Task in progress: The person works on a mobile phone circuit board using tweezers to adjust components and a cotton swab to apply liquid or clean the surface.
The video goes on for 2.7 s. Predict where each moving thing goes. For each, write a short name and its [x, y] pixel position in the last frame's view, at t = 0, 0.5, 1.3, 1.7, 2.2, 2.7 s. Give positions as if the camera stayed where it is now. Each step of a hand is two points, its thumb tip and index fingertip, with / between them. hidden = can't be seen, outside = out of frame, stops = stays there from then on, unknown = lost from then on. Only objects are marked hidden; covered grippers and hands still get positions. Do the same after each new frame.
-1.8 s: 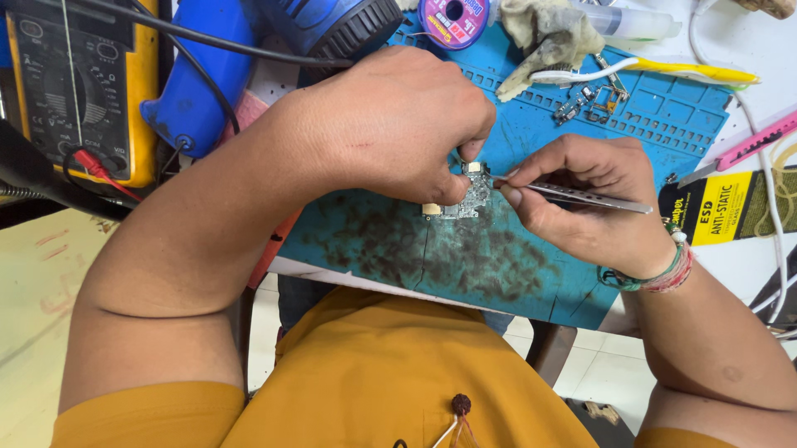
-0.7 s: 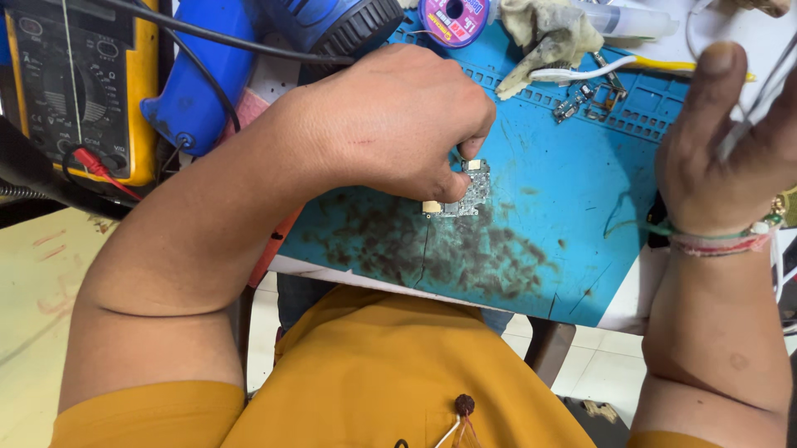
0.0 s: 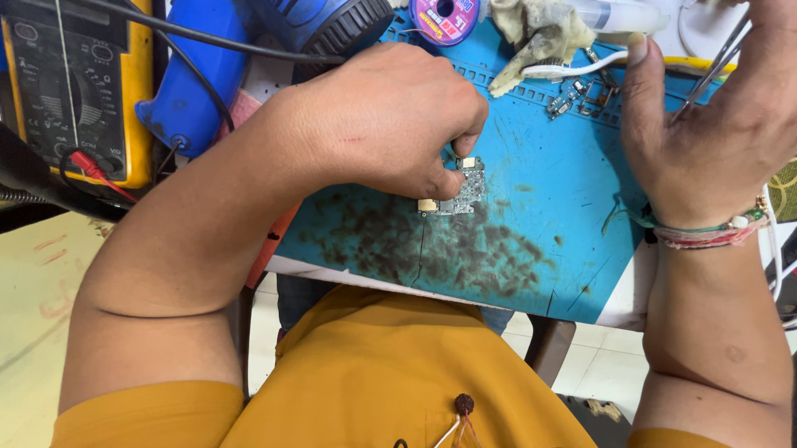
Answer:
metal tweezers: [715, 67] [675, 83] [583, 179] [564, 175] [577, 187] [571, 191]
right hand: [674, 88]/[730, 21] [688, 86]/[683, 30] [553, 143]/[557, 136] [521, 161]/[529, 139] [520, 192]/[516, 178] [516, 197]/[512, 184]

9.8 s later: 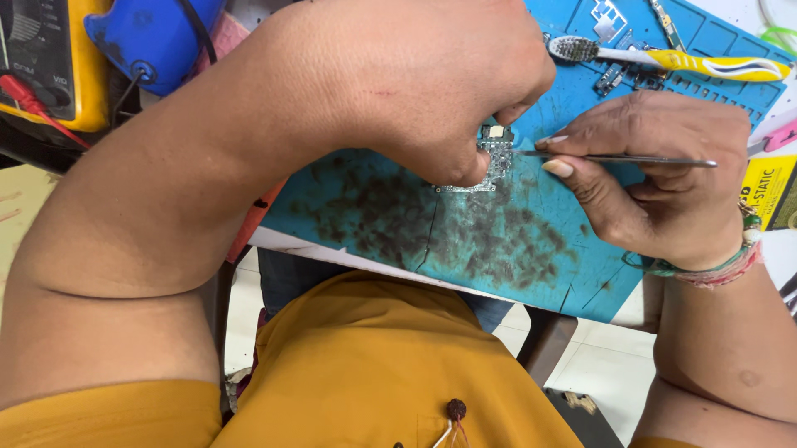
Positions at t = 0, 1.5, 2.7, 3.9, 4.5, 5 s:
metal tweezers: [618, 158] [605, 180] [540, 158] stops
left hand: [463, 157]/[486, 110] [465, 153]/[497, 110] [476, 113]/[472, 112] [482, 115]/[475, 112] stops
right hand: [547, 156]/[561, 142] [542, 167]/[552, 152] [568, 159]/[564, 150] stops

